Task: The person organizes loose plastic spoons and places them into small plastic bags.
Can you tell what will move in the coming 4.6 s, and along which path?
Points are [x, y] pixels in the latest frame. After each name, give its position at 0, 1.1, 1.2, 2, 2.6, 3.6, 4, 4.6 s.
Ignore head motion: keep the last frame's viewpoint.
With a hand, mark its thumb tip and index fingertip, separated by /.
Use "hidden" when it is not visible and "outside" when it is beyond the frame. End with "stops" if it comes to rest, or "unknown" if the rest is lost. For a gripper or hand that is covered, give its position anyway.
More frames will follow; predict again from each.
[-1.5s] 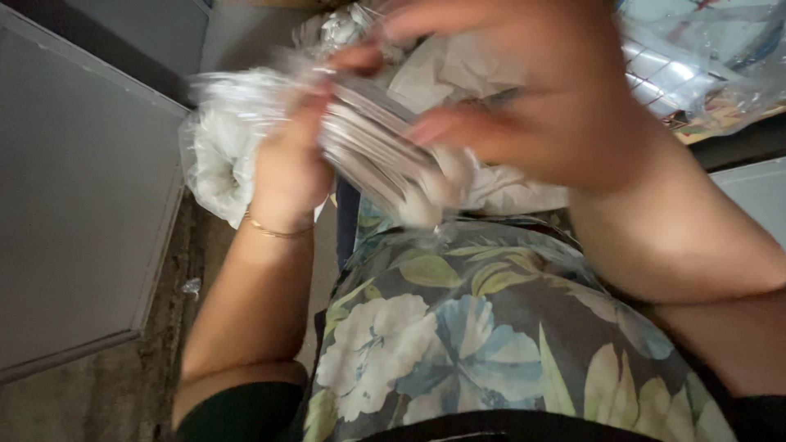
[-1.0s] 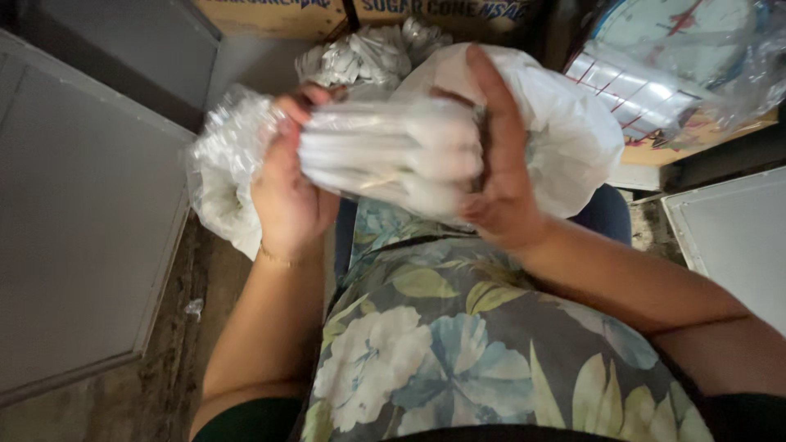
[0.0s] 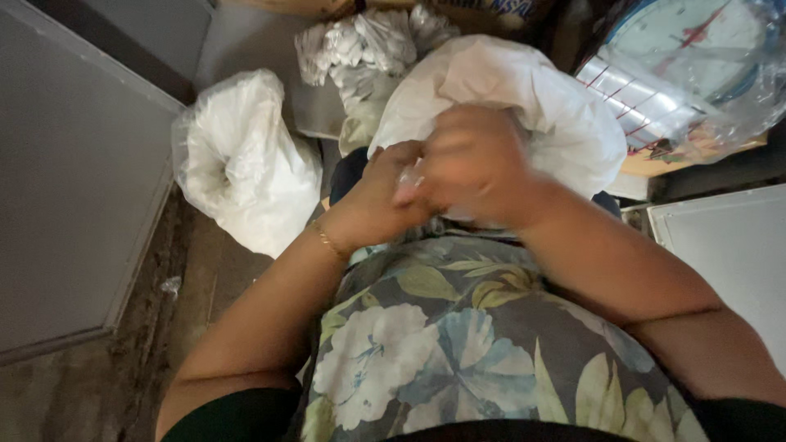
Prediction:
small clear bag of white spoons: [420, 196] [448, 198] [445, 213] [577, 9] [422, 82] [383, 211] [382, 213] [387, 199]
left hand: [437, 206]/[438, 164] [441, 199]/[442, 200] [439, 205]/[440, 203] [491, 74]/[500, 59] [404, 65]/[398, 51] [339, 160]/[344, 153] [345, 172]/[349, 167] [378, 174]/[374, 169]
right hand: [416, 194]/[422, 186] [450, 197]/[447, 166] [458, 199]/[440, 174] [482, 136]/[474, 143] [440, 61]/[444, 51] [357, 173]/[353, 152] [356, 177]/[354, 158] [387, 177]/[391, 151]

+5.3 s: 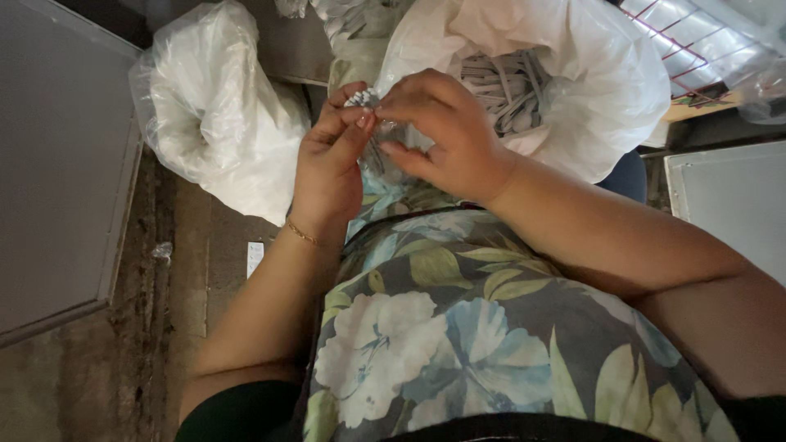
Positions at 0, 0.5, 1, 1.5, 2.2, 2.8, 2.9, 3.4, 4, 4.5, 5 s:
small clear bag of white spoons: [383, 157] [440, 155] [520, 176] [532, 166] [490, 78] outside outside outside outside hidden hidden
large white bag of loose spoons: [522, 86] [522, 86] [522, 86] [522, 86] [522, 86] [522, 86] [522, 86] [522, 86] [517, 44] [476, 38] [486, 59]
left hand: [366, 123]/[375, 120] [431, 152]/[437, 128] [532, 157]/[546, 144] [555, 145]/[570, 127] [482, 100]/[473, 69] outside outside outside outside [441, 85]/[427, 27] [445, 103]/[445, 26]
right hand: [389, 140]/[390, 114] [434, 164]/[449, 154] [559, 102]/[588, 94] [535, 125]/[556, 108] [514, 167]/[540, 46] [517, 163]/[524, 115] [507, 172]/[515, 127] [511, 180]/[512, 160] [515, 165]/[518, 146] outside [489, 124]/[483, 76]

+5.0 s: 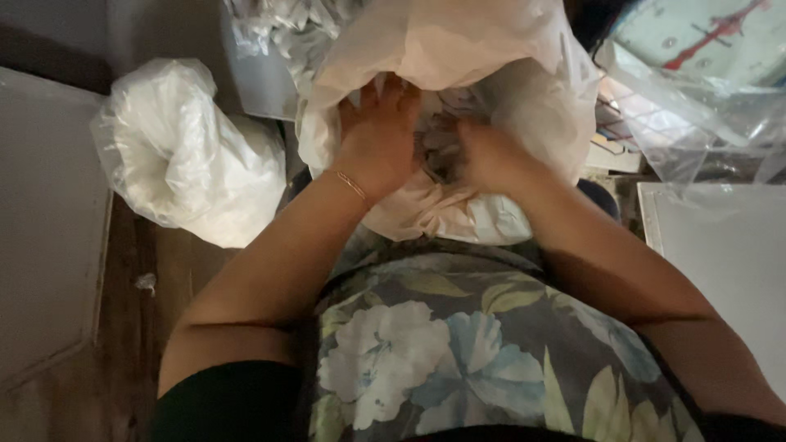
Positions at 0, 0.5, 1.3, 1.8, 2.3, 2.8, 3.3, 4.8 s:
large white bag of loose spoons: [448, 117] [430, 120] stops
empty clear plastic bag: hidden hidden [638, 66] [673, 53] outside [688, 123] [418, 121] [403, 135]
left hand: [412, 149]/[410, 83] [421, 222]/[421, 162] [446, 215]/[460, 160] [533, 175]/[556, 95] [661, 127]/[708, 10] [396, 176]/[404, 164] [334, 159]/[324, 166] [364, 170]/[358, 132]
right hand: [453, 166]/[446, 123] [661, 180]/[649, 169] [629, 84]/[645, 75] [693, 57]/[680, 48] outside outside [495, 166]/[496, 145] [442, 197]/[431, 176]

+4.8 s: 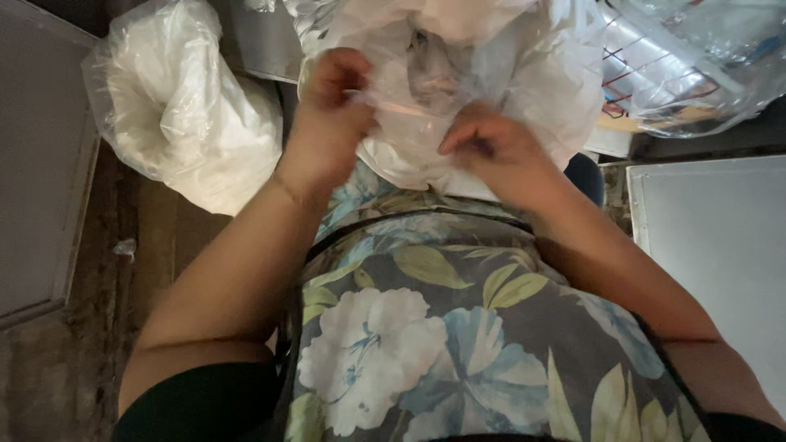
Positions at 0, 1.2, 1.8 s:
large white bag of loose spoons: [461, 86] [459, 85] [489, 70]
empty clear plastic bag: [430, 92] [446, 98] hidden
left hand: [382, 128]/[382, 83] [398, 101]/[424, 80] [404, 10]/outside
right hand: [462, 165]/[455, 140] [498, 136]/[466, 113] [580, 75]/[585, 60]

